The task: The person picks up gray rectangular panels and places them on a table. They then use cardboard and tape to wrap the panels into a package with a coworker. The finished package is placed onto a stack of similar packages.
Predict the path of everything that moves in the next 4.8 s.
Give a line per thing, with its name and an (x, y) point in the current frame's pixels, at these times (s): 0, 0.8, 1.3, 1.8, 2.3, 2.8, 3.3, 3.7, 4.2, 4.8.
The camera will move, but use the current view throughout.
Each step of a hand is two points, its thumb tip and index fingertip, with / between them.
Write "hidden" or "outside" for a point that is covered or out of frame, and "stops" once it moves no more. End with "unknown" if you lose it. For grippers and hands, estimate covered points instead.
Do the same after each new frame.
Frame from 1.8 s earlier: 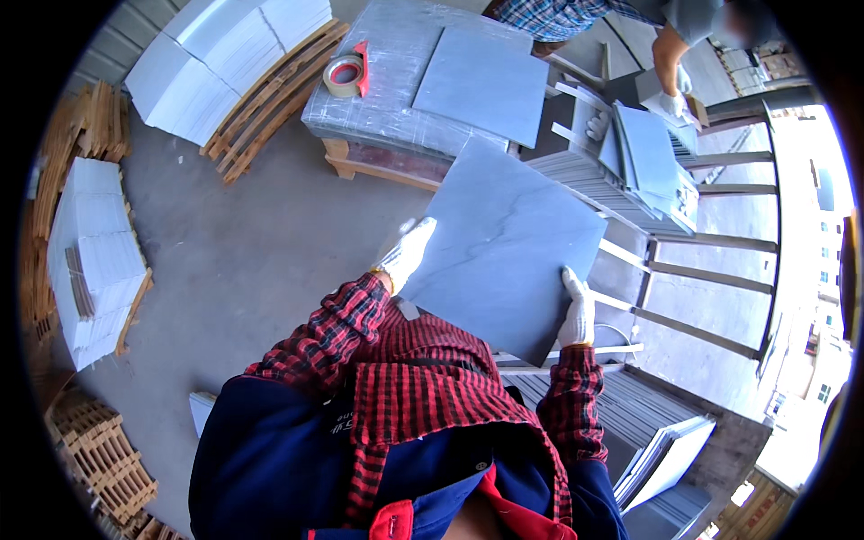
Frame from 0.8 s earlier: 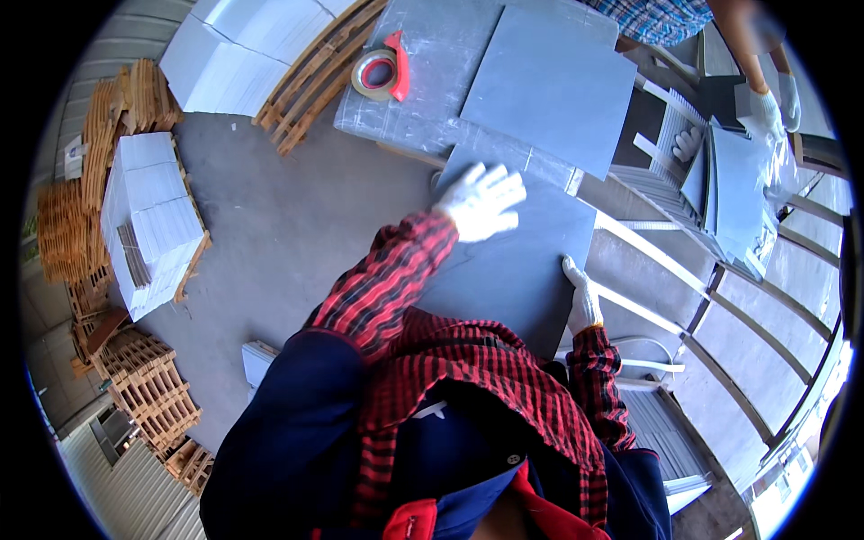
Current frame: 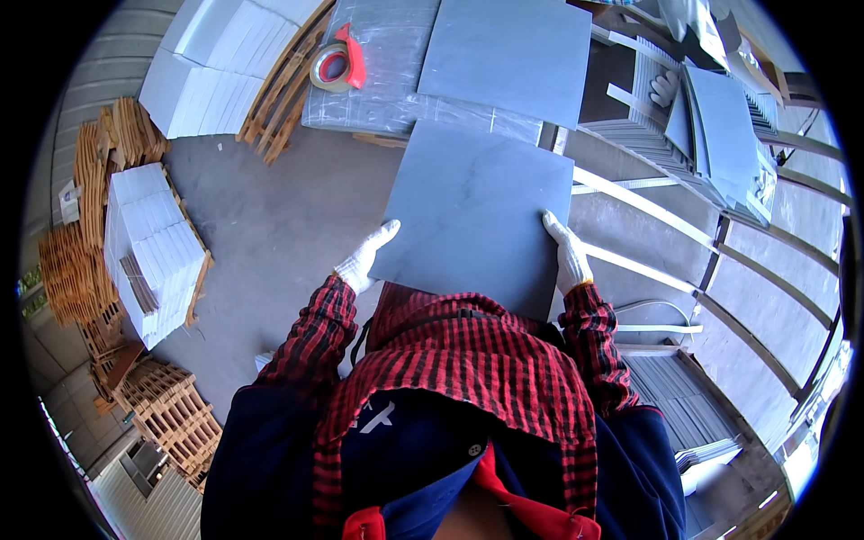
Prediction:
gray square panel: (475, 219) (472, 215) (470, 211) (487, 218) (478, 221) (471, 214) (478, 217) (492, 215) (492, 227) (500, 223)
left hand: (393, 220)/(408, 228) (393, 218)/(401, 228) (408, 222)/(378, 201) (474, 183)/(477, 155) (422, 159)/(392, 145) (399, 188)/(381, 206) (415, 195)/(395, 186) (418, 201)/(414, 197) (447, 154)/(398, 124) (411, 119)/(415, 124)
right hand: (548, 215)/(536, 218) (571, 156)/(567, 167) (568, 165)/(573, 164) (570, 167)/(573, 171) (575, 171)/(569, 187) (569, 166)/(561, 172) (572, 169)/(556, 177) (606, 184)/(592, 184) (610, 188)/(598, 177) (623, 195)/(613, 188)

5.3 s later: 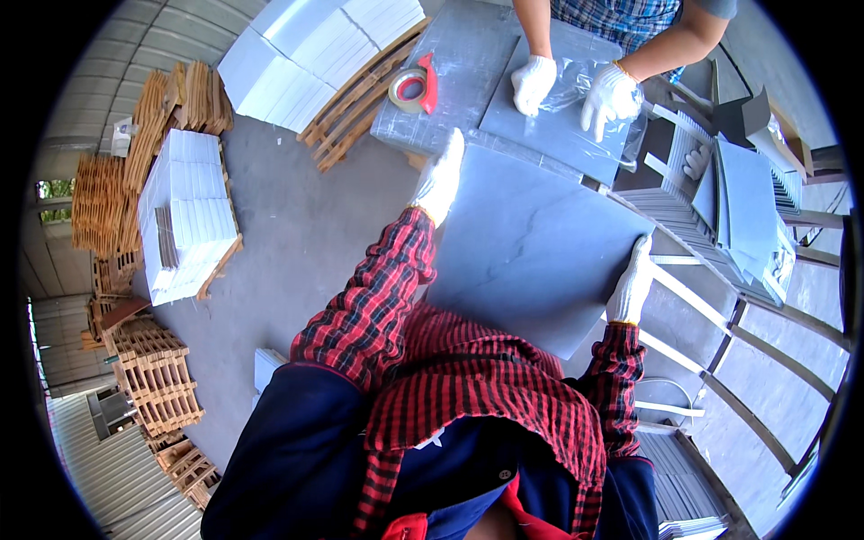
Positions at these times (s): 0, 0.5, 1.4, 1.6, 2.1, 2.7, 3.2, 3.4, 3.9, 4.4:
gray square panel: (531, 246) (527, 246) (532, 193) (535, 178) (522, 202) (518, 242) (576, 200) (572, 182) (574, 134) (576, 117)
left hand: (462, 136)/(460, 147) (476, 137)/(471, 142) (391, 101)/(418, 110) (388, 95)/(428, 117) (398, 115)/(417, 122) (433, 220)/(449, 214) (465, 203)/(479, 177) (474, 180)/(487, 160) (512, 145)/(513, 136) (510, 171)/(522, 151)
right hand: (646, 241)/(632, 240) (639, 231)/(626, 230) (640, 244)/(628, 234) (647, 221)/(628, 207) (665, 276)/(637, 228) (605, 286)/(585, 277) (689, 357)/(651, 267) (598, 270)/(589, 248) (605, 178)/(603, 165) (595, 146)/(594, 147)

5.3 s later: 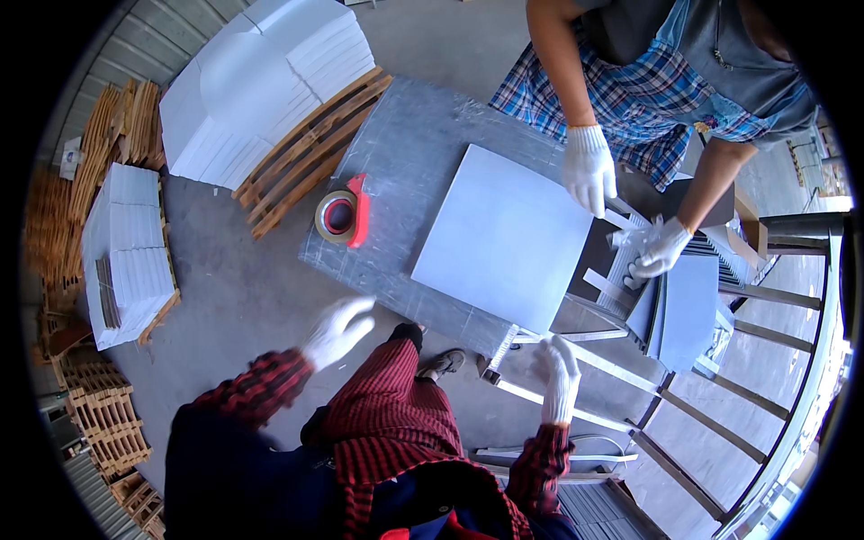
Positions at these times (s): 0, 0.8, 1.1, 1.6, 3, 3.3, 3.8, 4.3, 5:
spare white glove with yellow cuff: hidden hidden hidden outside outside outside outside outside (451, 523)
left hand: (370, 325)/(370, 300) (418, 226)/(420, 210) (544, 315)/(553, 308) (459, 512)/(466, 502) outside outside outside outside outside
right hand: (555, 350)/(553, 339) (538, 346)/(544, 350) (468, 446)/(466, 445) (413, 478)/(412, 472) outside outside outside outside (441, 522)/(445, 516)

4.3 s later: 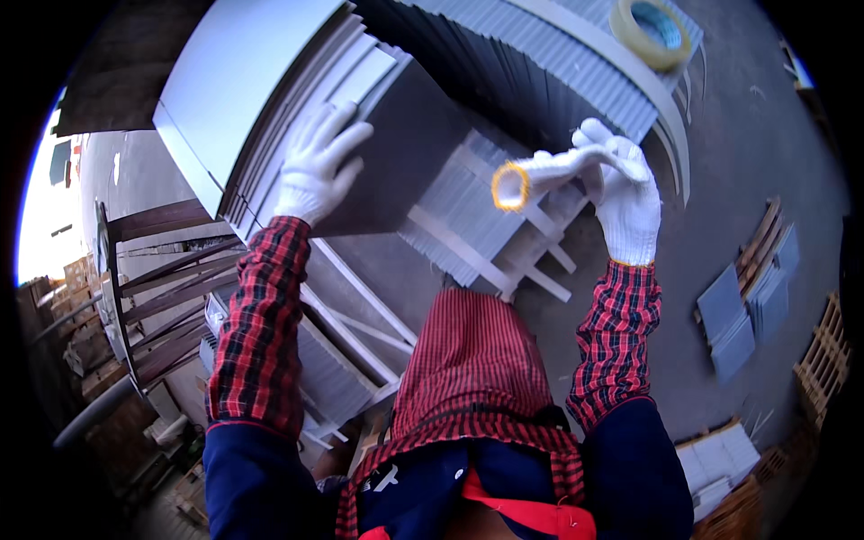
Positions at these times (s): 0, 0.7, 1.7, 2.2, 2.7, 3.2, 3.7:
spare white glove with yellow cuff: (564, 167) (529, 273) (503, 266) (556, 215) (525, 239) (530, 237) (533, 255)
white packing strap: (506, 192) (506, 192) (537, 153) (549, 161) (549, 157) (548, 157) (551, 167)
left hand: (354, 159)/(365, 127) (380, 176)/(400, 156) (515, 203)/(525, 175) (526, 193)/(530, 168) (519, 187)/(527, 164) (516, 192)/(526, 168) (528, 196)/(533, 172)
right hand: (635, 155)/(609, 147) (542, 283)/(534, 278) (494, 267)/(502, 259) (550, 218)/(555, 203) (520, 242)/(526, 234) (522, 244)/(525, 238) (531, 261)/(536, 248)

